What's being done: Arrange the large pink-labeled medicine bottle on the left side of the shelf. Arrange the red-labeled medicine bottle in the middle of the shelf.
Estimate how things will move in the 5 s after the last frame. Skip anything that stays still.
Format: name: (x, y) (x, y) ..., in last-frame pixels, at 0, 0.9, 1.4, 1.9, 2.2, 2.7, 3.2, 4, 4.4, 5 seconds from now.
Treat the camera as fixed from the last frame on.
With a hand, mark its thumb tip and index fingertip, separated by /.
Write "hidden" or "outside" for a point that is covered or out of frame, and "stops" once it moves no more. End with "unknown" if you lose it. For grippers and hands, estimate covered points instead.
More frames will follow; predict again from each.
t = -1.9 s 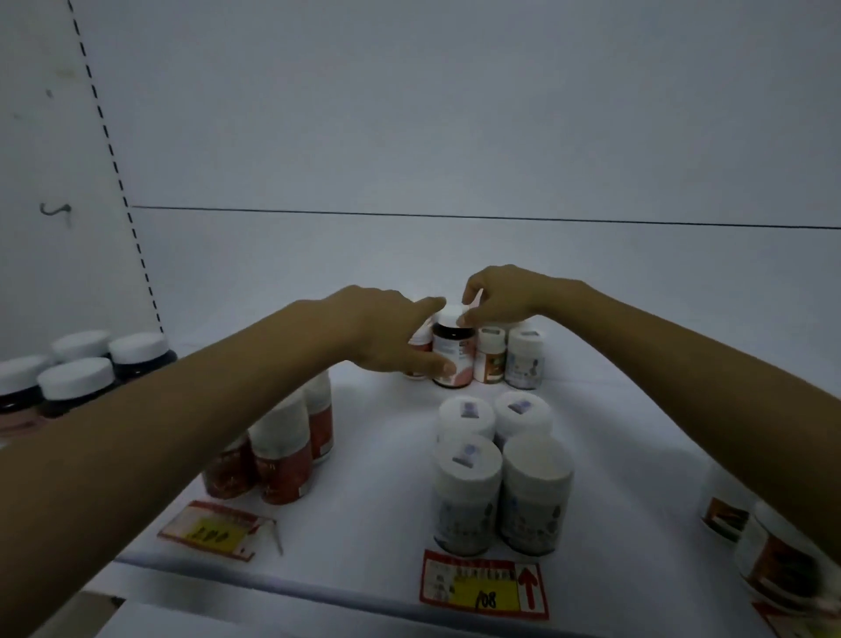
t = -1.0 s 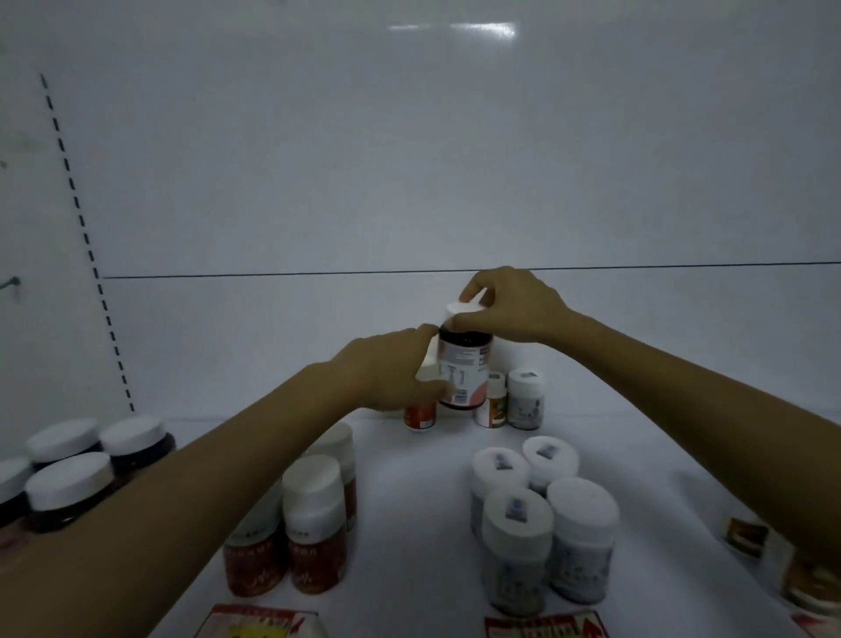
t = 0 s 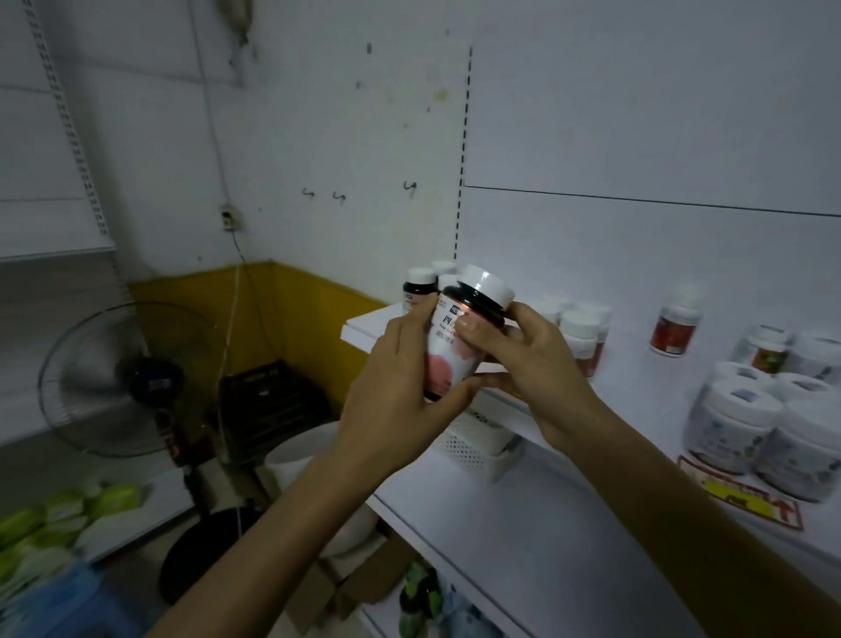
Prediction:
large dark bottle with pink label: (463, 335) (317, 234) (432, 192) (452, 254) (456, 270) (455, 272) (464, 267) stops
left hand: (487, 375)/(443, 289) (330, 268)/(320, 205) (373, 220)/(380, 202) (413, 260)/(426, 258) (430, 275)/(445, 276) (439, 277)/(455, 276) (434, 258)/(448, 252) (572, 297)/(625, 250) (669, 327)/(718, 289) (686, 304)/(703, 279)
right hand: (462, 319)/(466, 297) (342, 209)/(358, 218) (448, 177)/(469, 173) (451, 243)/(468, 241) (455, 260)/(475, 261) (452, 262)/(472, 262) (453, 240)/(481, 236) (599, 305)/(694, 268) (744, 392)/(829, 355) (736, 327)/(765, 301)

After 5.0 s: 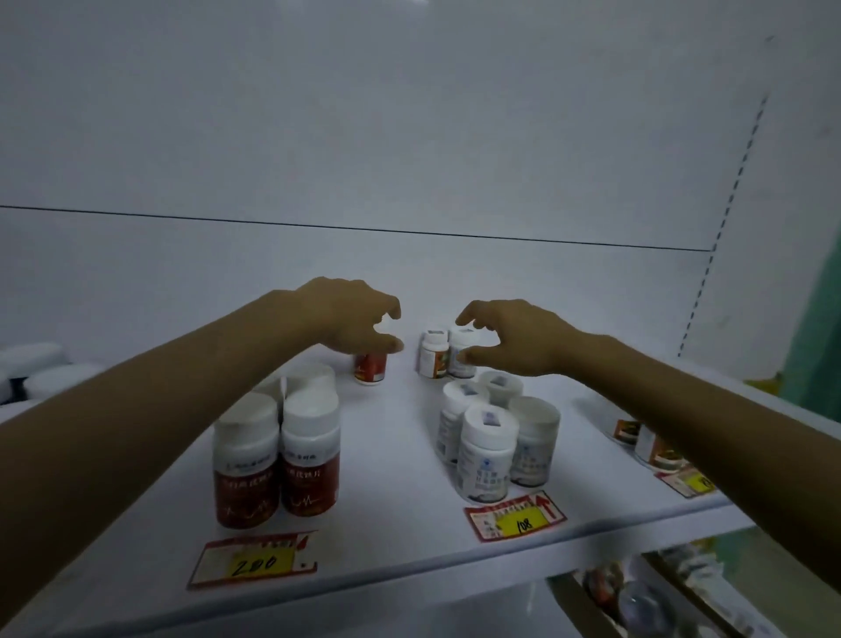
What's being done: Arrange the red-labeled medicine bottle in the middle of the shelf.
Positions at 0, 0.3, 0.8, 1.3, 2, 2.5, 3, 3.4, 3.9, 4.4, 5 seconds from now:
white bottle with red label: (371, 360) (371, 360) (370, 349) (380, 250) (515, 285) (626, 351) (612, 455) (471, 411) (262, 270) (257, 355) (263, 359)
left hand: (408, 341)/(403, 307) (367, 332)/(357, 299) (387, 318)/(364, 276) (414, 275)/(380, 238) (556, 322)/(487, 262) (685, 425)/(611, 375) (716, 583)/(599, 491) (475, 481)/(435, 430) (174, 336)/(180, 320) (172, 366)/(209, 367) (212, 384)/(258, 390)
right hand: (455, 352)/(457, 318) (384, 338)/(383, 307) (361, 325)/(361, 307) (388, 196)/(386, 180) (541, 229)/(518, 208) (646, 286)/(604, 264) (660, 399)/(591, 365) (518, 333)/(482, 304) (244, 218)/(271, 215) (252, 362)/(252, 344) (256, 362)/(258, 353)

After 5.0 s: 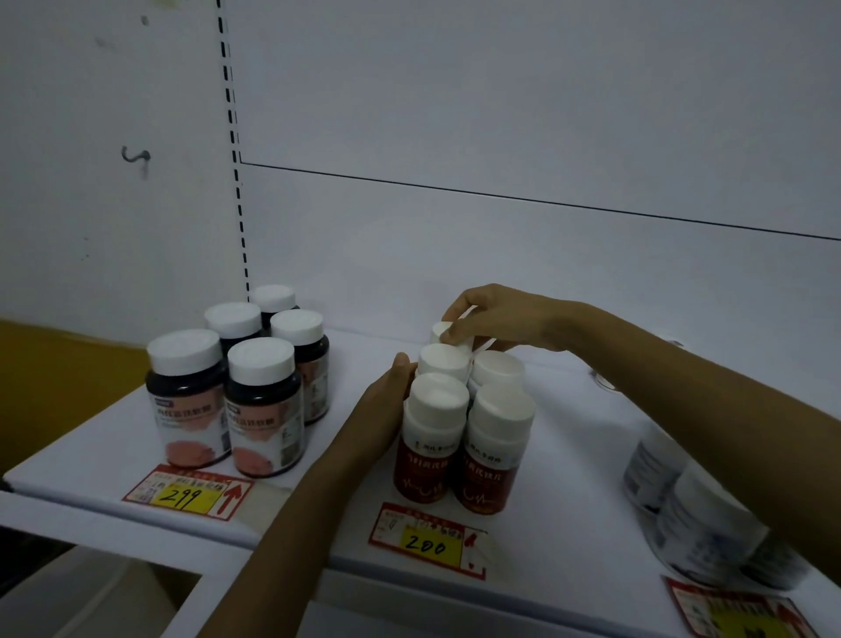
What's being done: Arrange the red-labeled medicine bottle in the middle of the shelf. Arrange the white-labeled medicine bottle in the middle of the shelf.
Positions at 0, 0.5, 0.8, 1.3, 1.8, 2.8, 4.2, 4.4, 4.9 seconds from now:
white bottle with white label: (665, 368) (665, 368) (665, 368) (665, 368) (665, 368) (822, 344) (825, 311) (696, 331) (646, 399)
left hand: (403, 352)/(443, 367) (441, 261)/(437, 276) (711, 288)/(651, 262) outside (713, 334)/(680, 300) outside/(830, 333) outside/(758, 292) (667, 340)/(637, 321) (615, 378)/(625, 382)
right hand: (443, 338)/(443, 328) (497, 292)/(498, 281) (698, 326)/(689, 302) outside (767, 346)/(754, 313) outside/(838, 312) outside (714, 305)/(706, 284) (634, 379)/(636, 380)

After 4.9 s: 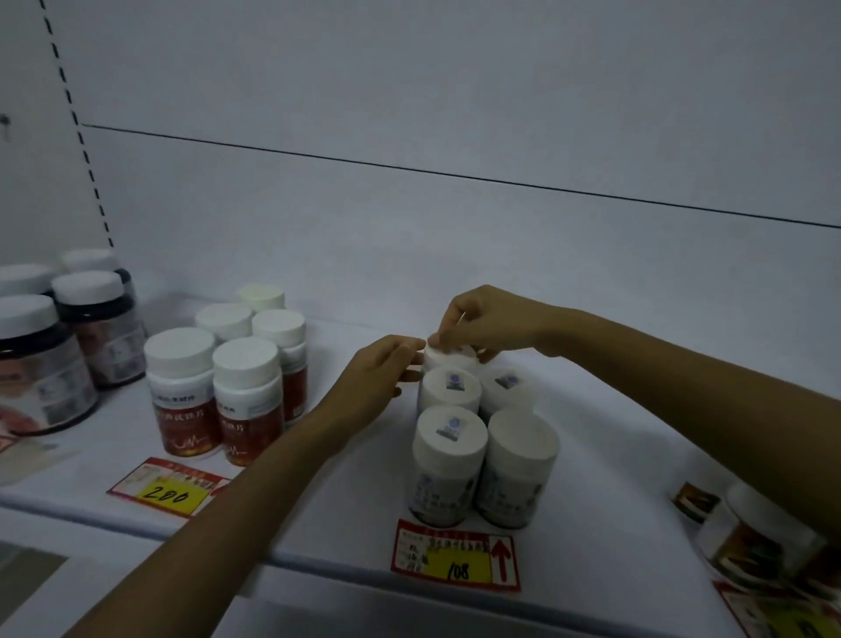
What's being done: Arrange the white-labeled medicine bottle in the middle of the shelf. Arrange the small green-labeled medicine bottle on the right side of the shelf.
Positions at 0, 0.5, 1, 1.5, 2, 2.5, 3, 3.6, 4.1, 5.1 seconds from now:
small bottle with green and orange label: (476, 332) (471, 331) (491, 313) (786, 425) outside outside (722, 357) (671, 426) (695, 423) (695, 423)
left hand: (409, 337)/(427, 342) (404, 312)/(411, 301) (419, 325)/(425, 329) (822, 475)/(752, 393) outside outside (664, 399)/(631, 377) (682, 412)/(696, 409) (704, 413)/(726, 419) (748, 435)/(835, 473)
right hand: (429, 337)/(443, 340) (454, 311)/(477, 295) (483, 295)/(498, 280) outside outside outside (725, 334)/(728, 321) (689, 408)/(685, 401) outside/(790, 436) outside/(756, 432)

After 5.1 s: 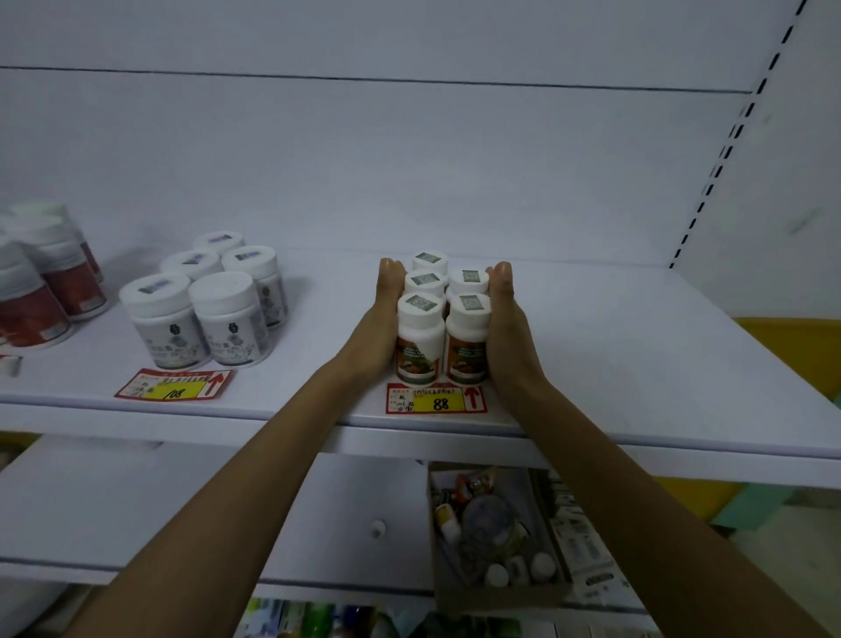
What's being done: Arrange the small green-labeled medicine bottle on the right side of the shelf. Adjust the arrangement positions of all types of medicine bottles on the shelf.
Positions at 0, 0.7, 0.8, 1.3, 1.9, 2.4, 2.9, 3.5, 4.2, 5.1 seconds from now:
left hand: (397, 264)/(450, 282) (203, 343)/(76, 250) (174, 341)/(47, 246) (204, 349)/(191, 275) (199, 335)/(186, 275) outside outside outside outside outside
right hand: (497, 269)/(454, 272) (246, 364)/(274, 304) (233, 373)/(285, 294) (188, 328)/(248, 280) (184, 325)/(248, 270) (40, 345)/(85, 307) outside/(54, 233) (3, 307)/(45, 257) outside/(12, 239) outside

